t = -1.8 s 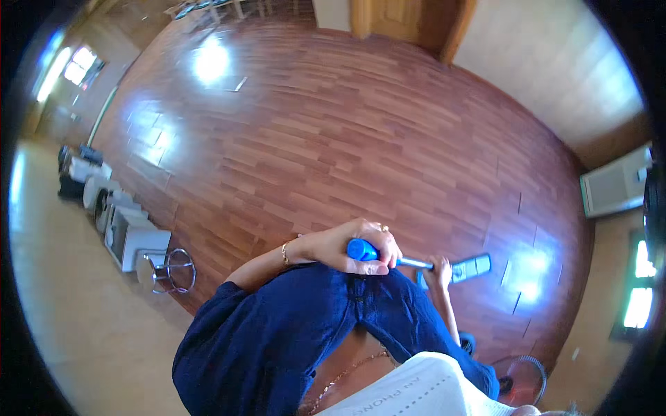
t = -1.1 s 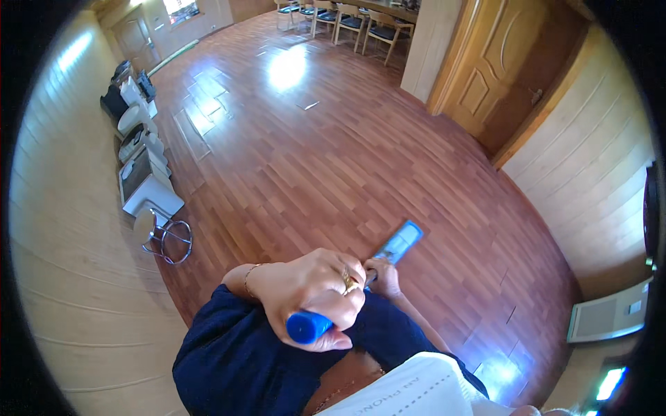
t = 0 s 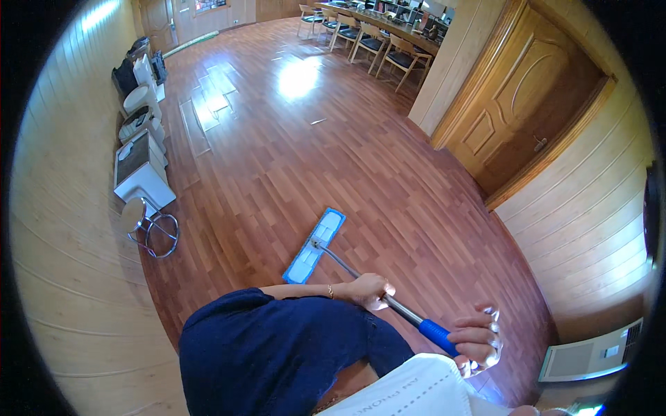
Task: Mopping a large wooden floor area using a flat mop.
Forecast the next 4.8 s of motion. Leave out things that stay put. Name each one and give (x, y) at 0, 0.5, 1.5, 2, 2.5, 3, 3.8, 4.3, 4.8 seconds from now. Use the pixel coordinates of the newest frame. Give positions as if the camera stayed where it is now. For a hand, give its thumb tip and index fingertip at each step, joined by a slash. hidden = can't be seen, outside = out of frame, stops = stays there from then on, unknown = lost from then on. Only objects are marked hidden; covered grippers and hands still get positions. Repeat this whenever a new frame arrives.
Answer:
blue flat mop with metal handle: (315, 244) (242, 213) (196, 200) (249, 179) (352, 180) (381, 189) (292, 128) (239, 132) (233, 135)
left hand: (391, 304)/(378, 298) (323, 258)/(314, 259) (248, 233)/(248, 233) (306, 225)/(302, 224) (393, 258)/(388, 251) (411, 278)/(410, 270) (329, 183)/(330, 182) (282, 173)/(277, 175) (271, 173)/(264, 176)
right hand: (453, 366)/(461, 348) (353, 306)/(365, 294) (273, 242)/(281, 241) (354, 221)/(360, 215) (473, 279)/(472, 262) (499, 288)/(499, 278) (364, 173)/(366, 171) (311, 155)/(310, 149) (312, 121)/(309, 127)

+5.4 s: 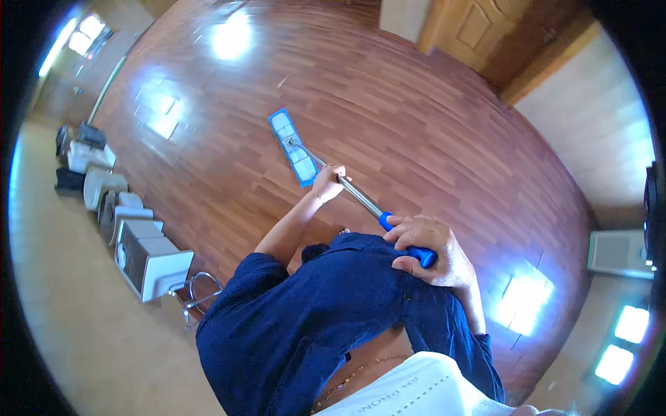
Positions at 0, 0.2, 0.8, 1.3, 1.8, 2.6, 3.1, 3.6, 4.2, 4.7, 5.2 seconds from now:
blue flat mop with metal handle: (292, 145) (355, 136) (499, 233) (502, 219) (467, 138) (334, 80) (336, 94) (436, 84) (451, 88) (503, 106) (553, 160)
left hand: (350, 180)/(339, 180) (393, 190)/(384, 186) (478, 309)/(480, 304) (487, 298)/(487, 296) (474, 206)/(474, 202) (376, 132)/(367, 132) (380, 131)/(371, 136) (419, 128)/(415, 116) (483, 144)/(472, 140) (507, 138)/(488, 137) (525, 153)/(527, 148)
right hand: (395, 267)/(401, 250) (440, 289)/(454, 271) outside/(522, 414) (520, 407)/(529, 398) (541, 284)/(544, 275) (442, 164)/(444, 157) (473, 147)/(469, 139) (474, 161)/(467, 144) (393, 152)/(395, 145) (438, 139)/(439, 140) (497, 165)/(499, 162)

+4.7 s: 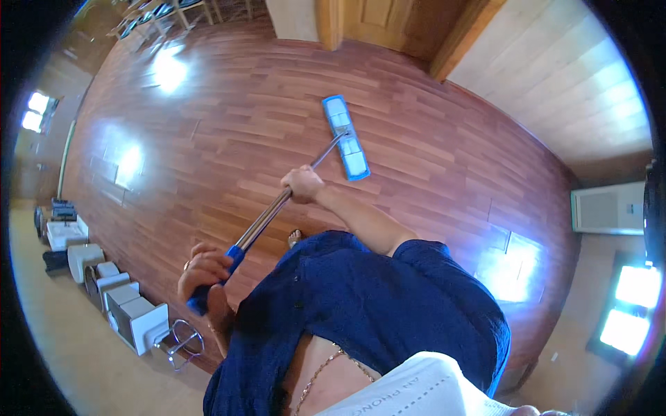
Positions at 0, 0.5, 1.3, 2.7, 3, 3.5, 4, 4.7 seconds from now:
blue flat mop with metal handle: (346, 135) (472, 167) (480, 269) (225, 290) (222, 312) (319, 323) (434, 349) (445, 401)
left hand: (223, 287)/(215, 280) (368, 212)/(366, 208) (400, 247)/(397, 236) outside outside outside outside outside
right hand: (292, 193)/(293, 193) (400, 181)/(403, 177) (414, 251)/(419, 252) (247, 306)/(250, 300) (227, 325)/(226, 322) (279, 324)/(282, 321) (374, 321)/(383, 323) (410, 360)/(412, 364)

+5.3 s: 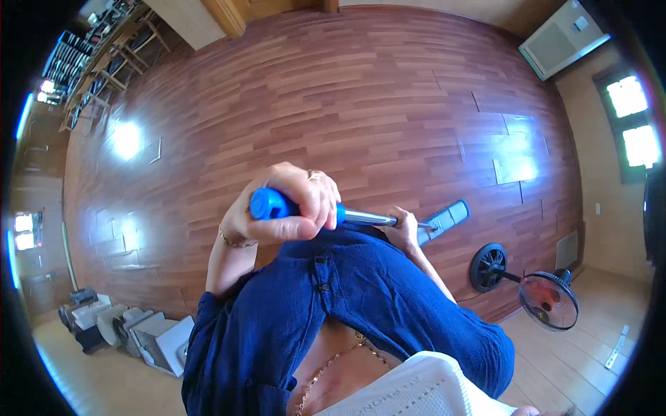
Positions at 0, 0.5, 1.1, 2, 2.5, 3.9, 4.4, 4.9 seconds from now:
blue flat mop with metal handle: (433, 227) (308, 214) (220, 340) (245, 248) (357, 204) (205, 302) (246, 397) (280, 415)
left hand: (310, 240)/(301, 231) (248, 379)/(232, 376) outside (248, 400)/(238, 396) (250, 299)/(244, 300) outside outside outside
right hand: (375, 221)/(389, 224) (296, 240)/(308, 235) (266, 351)/(261, 347) (278, 268)/(275, 264) (336, 221)/(340, 216) (262, 301)/(257, 297) (309, 379)/(304, 378) (333, 378)/(328, 380)

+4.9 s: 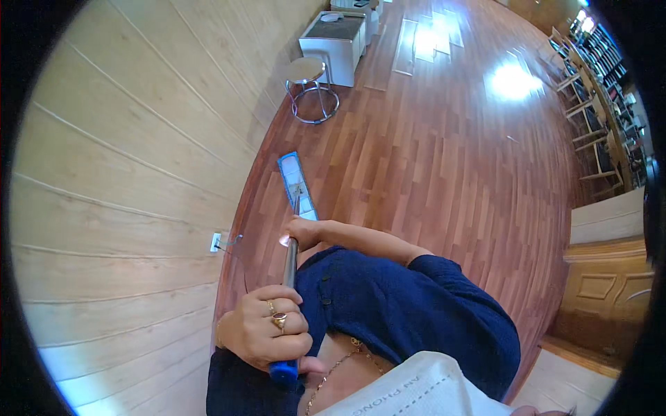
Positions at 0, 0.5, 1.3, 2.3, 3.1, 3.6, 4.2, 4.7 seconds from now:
blue flat mop with metal handle: (299, 189) (393, 179) (450, 154) (423, 47) (423, 97) (458, 142) (485, 233) (496, 203)
left hand: (321, 373)/(303, 346) (322, 327)/(307, 297) (477, 254)/(467, 238) (458, 99)/(452, 94) (466, 221)/(486, 211) (448, 238)/(449, 238) (400, 325)/(401, 326) (435, 298)/(437, 295)
right hand: (297, 251)/(296, 246) (333, 229)/(336, 222) (426, 173)/(421, 177) (456, 149)/(457, 149) (511, 225)/(517, 219) (498, 322)/(509, 312) (348, 398)/(365, 408) (432, 382)/(437, 386)

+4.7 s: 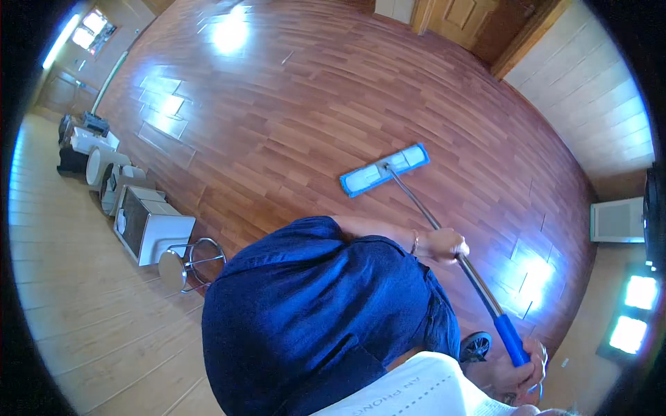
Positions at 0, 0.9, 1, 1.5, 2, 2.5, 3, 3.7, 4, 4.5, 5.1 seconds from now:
blue flat mop with metal handle: (385, 168) (239, 135) (228, 142) (217, 170) (312, 156) (452, 212) (474, 239) (380, 130) (322, 107) (248, 118) (284, 144)
left hand: (454, 258)/(453, 256) (307, 164)/(306, 167) (297, 169)/(297, 171) (280, 193)/(282, 193) (371, 215)/(372, 214) (447, 312)/(451, 308) (463, 329)/(465, 328) (428, 216)/(420, 209) (383, 177)/(372, 173) (322, 166)/(313, 167) (363, 178)/(354, 179)
right hand: (530, 366)/(536, 352) (340, 210)/(336, 199) (334, 210)/(328, 198) (328, 224)/(323, 219) (453, 288)/(450, 277) outside outside (449, 304)/(450, 295) (401, 242)/(403, 239) (347, 213)/(347, 214) (416, 246)/(423, 220)

